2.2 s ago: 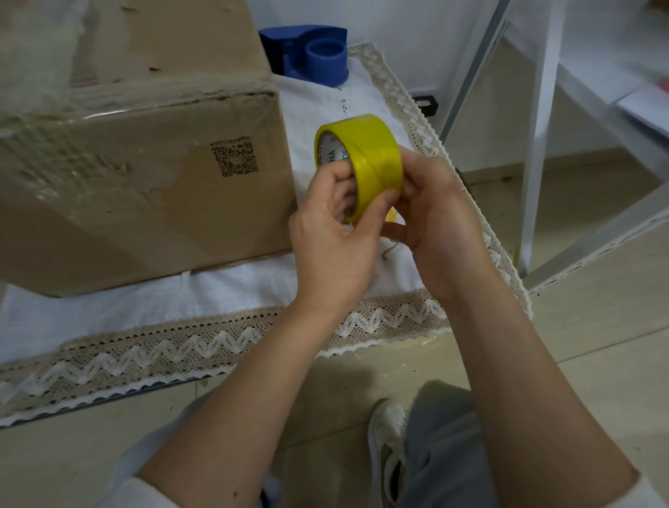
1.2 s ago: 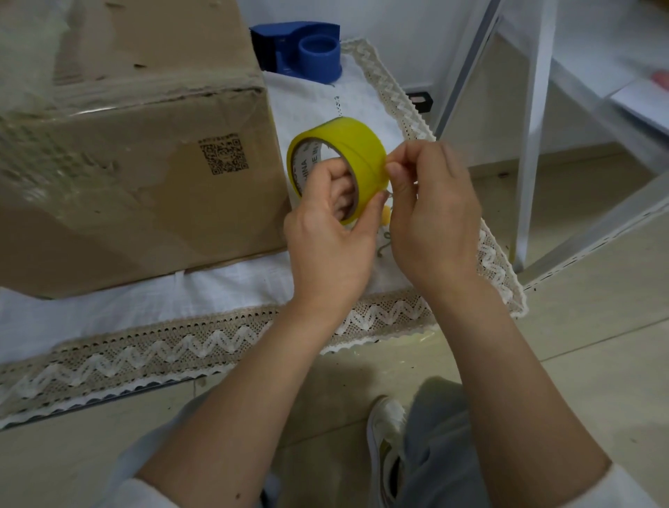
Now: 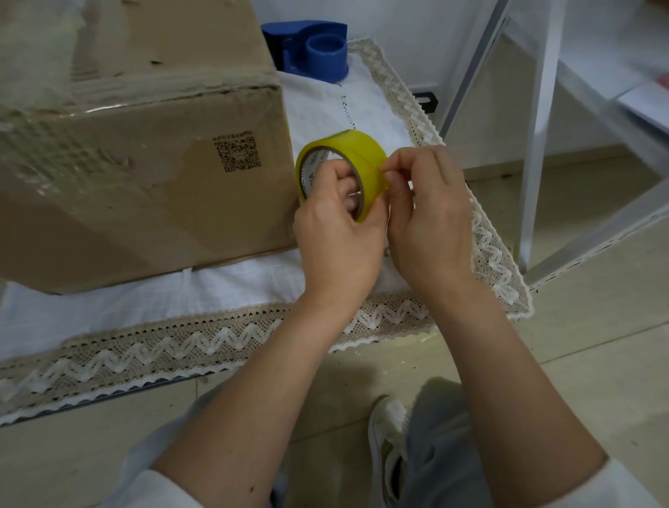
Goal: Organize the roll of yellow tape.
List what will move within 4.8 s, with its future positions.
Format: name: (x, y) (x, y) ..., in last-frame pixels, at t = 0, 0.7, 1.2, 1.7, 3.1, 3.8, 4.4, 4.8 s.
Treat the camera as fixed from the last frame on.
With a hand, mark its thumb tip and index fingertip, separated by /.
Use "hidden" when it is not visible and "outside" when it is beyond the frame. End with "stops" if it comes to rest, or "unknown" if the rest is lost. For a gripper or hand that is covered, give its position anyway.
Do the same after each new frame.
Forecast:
yellow tape roll: (342, 174) (343, 175) (347, 175) (344, 176) (364, 182) (373, 188) (384, 180) (378, 189)
left hand: (384, 194)/(364, 180) (380, 193)/(365, 181) (378, 197)/(369, 175) (379, 194)/(367, 183) (400, 203)/(398, 195) (393, 189)/(391, 187) (385, 167)/(392, 178) (379, 168)/(384, 167)
right hand: (399, 170)/(392, 169) (392, 168)/(392, 172) (384, 175)/(386, 164) (391, 174)/(391, 176) (411, 170)/(406, 173) (409, 168)/(409, 171) (421, 159)/(417, 162) (426, 140)/(446, 115)

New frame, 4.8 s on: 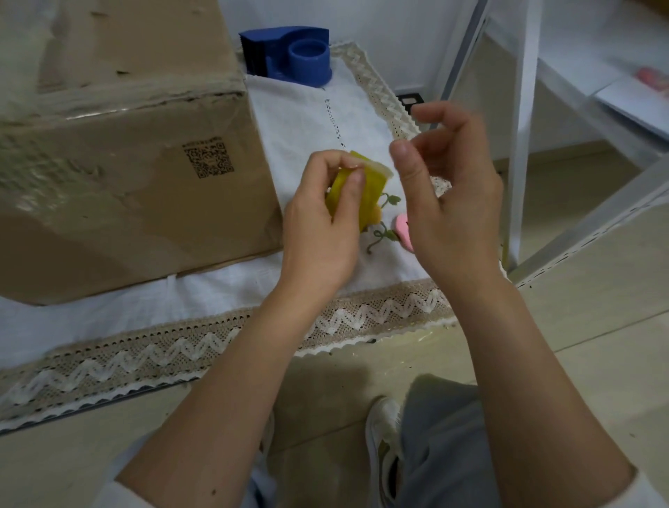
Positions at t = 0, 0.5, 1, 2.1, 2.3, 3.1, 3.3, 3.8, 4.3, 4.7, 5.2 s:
yellow tape roll: (356, 191) (357, 199) (357, 207) (369, 193) (370, 191) (363, 186) (367, 180) (361, 125) (315, 141) stops
small pink box cutter: (403, 231) (403, 231) (403, 231) (403, 231) (403, 231) (403, 231) (403, 231) (403, 231) (403, 231) (401, 245) hidden
left hand: (356, 170)/(361, 169) (345, 150)/(360, 168) (340, 149)/(364, 173) (364, 179)/(370, 141) (366, 175)/(374, 146) (360, 168)/(362, 157) (364, 174)/(356, 155) (345, 193)/(320, 161) (342, 217)/(320, 172) (399, 279)/(372, 207) (401, 284)/(378, 222)
right hand: (399, 141)/(417, 116) (382, 176)/(390, 177) (380, 169)/(376, 148) (389, 160)/(388, 153) (392, 155)/(396, 141) (379, 166)/(380, 165) (386, 164)/(383, 175) (364, 136)/(369, 134) (320, 164)/(324, 138) (390, 223)/(399, 204) (356, 185)/(367, 171)

